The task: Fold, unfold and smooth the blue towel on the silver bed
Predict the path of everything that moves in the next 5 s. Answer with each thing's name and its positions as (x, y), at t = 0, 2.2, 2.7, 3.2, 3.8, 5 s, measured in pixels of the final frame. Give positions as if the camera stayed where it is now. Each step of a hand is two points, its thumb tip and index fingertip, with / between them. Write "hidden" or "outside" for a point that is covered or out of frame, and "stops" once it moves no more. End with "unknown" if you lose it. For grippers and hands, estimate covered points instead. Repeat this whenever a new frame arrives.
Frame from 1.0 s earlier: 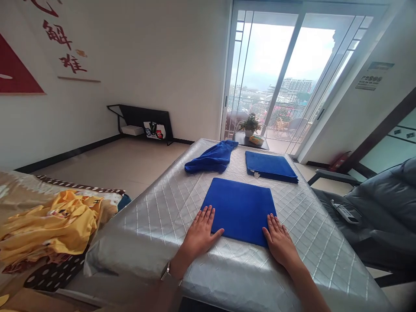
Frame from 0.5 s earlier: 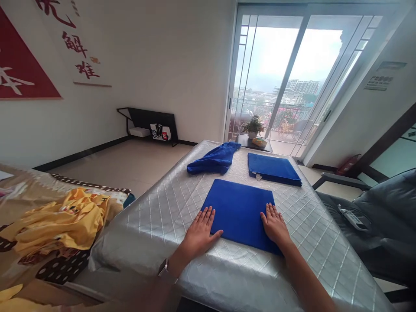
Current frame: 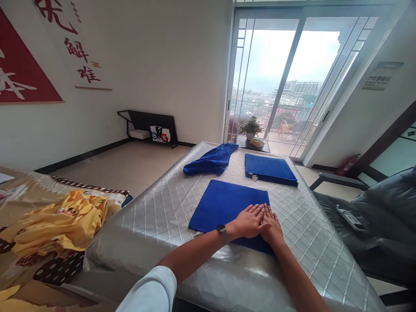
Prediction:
left hand: (270, 226)/(265, 210) (218, 199)/(212, 190) (218, 199)/(212, 190) (218, 199)/(212, 191) (220, 200)/(215, 190) (221, 189)/(214, 182)

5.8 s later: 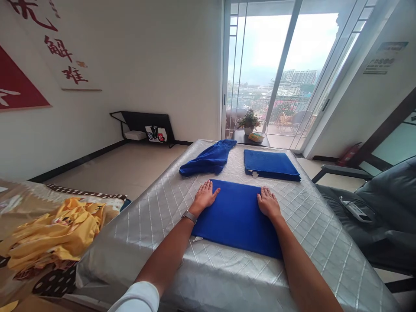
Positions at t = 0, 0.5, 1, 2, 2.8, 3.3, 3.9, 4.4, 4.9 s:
left hand: (219, 189)/(211, 182) (269, 198)/(264, 190) (230, 187)/(223, 181) unknown
right hand: (259, 194)/(262, 188) (260, 198)/(261, 189) (259, 195)/(262, 188) (260, 195)/(263, 188) (259, 202)/(263, 195) (260, 205)/(261, 195) unknown

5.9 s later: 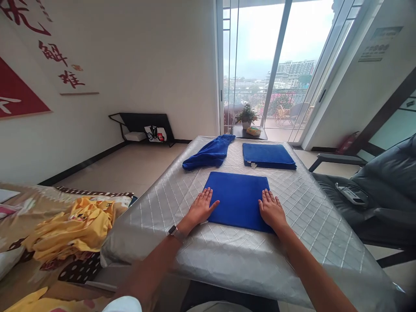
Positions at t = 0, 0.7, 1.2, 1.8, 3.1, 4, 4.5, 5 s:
left hand: (218, 202)/(212, 191) (264, 219)/(260, 202) (223, 214)/(218, 199) (220, 218)/(213, 201) (261, 209)/(255, 195) (219, 200)/(212, 189) (230, 195)/(221, 185) (255, 191)/(248, 183)
right hand: (261, 202)/(263, 192) (262, 218)/(264, 206) (260, 218)/(263, 206) (262, 219)/(265, 207) (260, 203)/(263, 194) (258, 190)/(262, 183) stops

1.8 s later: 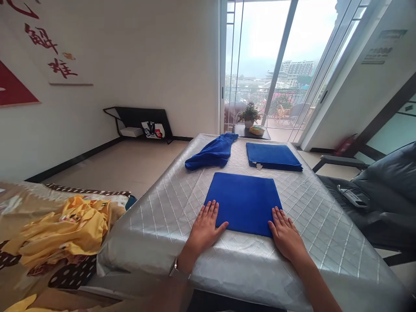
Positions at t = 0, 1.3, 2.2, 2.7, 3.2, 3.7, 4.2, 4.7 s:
left hand: (227, 223)/(219, 203) (270, 213)/(262, 198) (226, 203)/(217, 190) (237, 197)/(226, 187) (263, 194)/(254, 184) (228, 184)/(219, 176) stops
right hand: (271, 224)/(272, 210) (268, 207)/(269, 196) (265, 192)/(268, 185) (265, 192)/(267, 185) (265, 193)/(267, 185) (265, 192)/(268, 185) (264, 185)/(267, 179) (264, 185)/(266, 179)

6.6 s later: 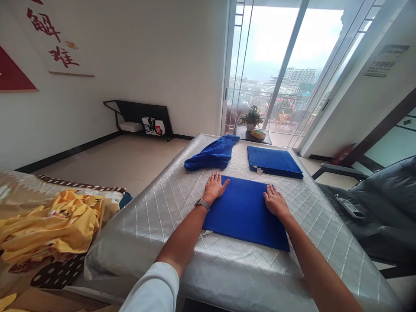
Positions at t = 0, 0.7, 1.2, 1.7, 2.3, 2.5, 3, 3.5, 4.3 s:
left hand: (228, 179)/(219, 174) (267, 202)/(261, 190) (232, 187)/(224, 179) (226, 186)/(218, 179) (262, 203)/(257, 191) (274, 211)/(268, 198) (223, 201)/(216, 190) (230, 201)/(220, 189) (229, 216)/(224, 200)

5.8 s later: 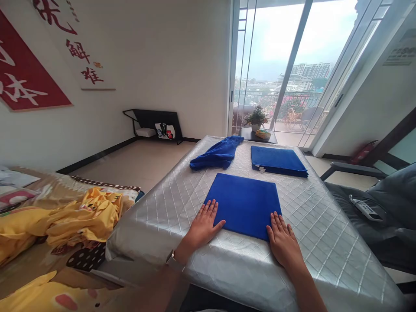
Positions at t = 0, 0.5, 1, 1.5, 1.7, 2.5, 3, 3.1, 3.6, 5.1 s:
left hand: (224, 222)/(219, 203) (226, 224)/(218, 203) (228, 221)/(219, 203) (274, 220)/(268, 203) (258, 216)/(252, 200) (225, 204)/(217, 191) (225, 204)/(217, 191) (231, 202)/(223, 190) (269, 201)/(263, 189) (235, 184)/(226, 176)

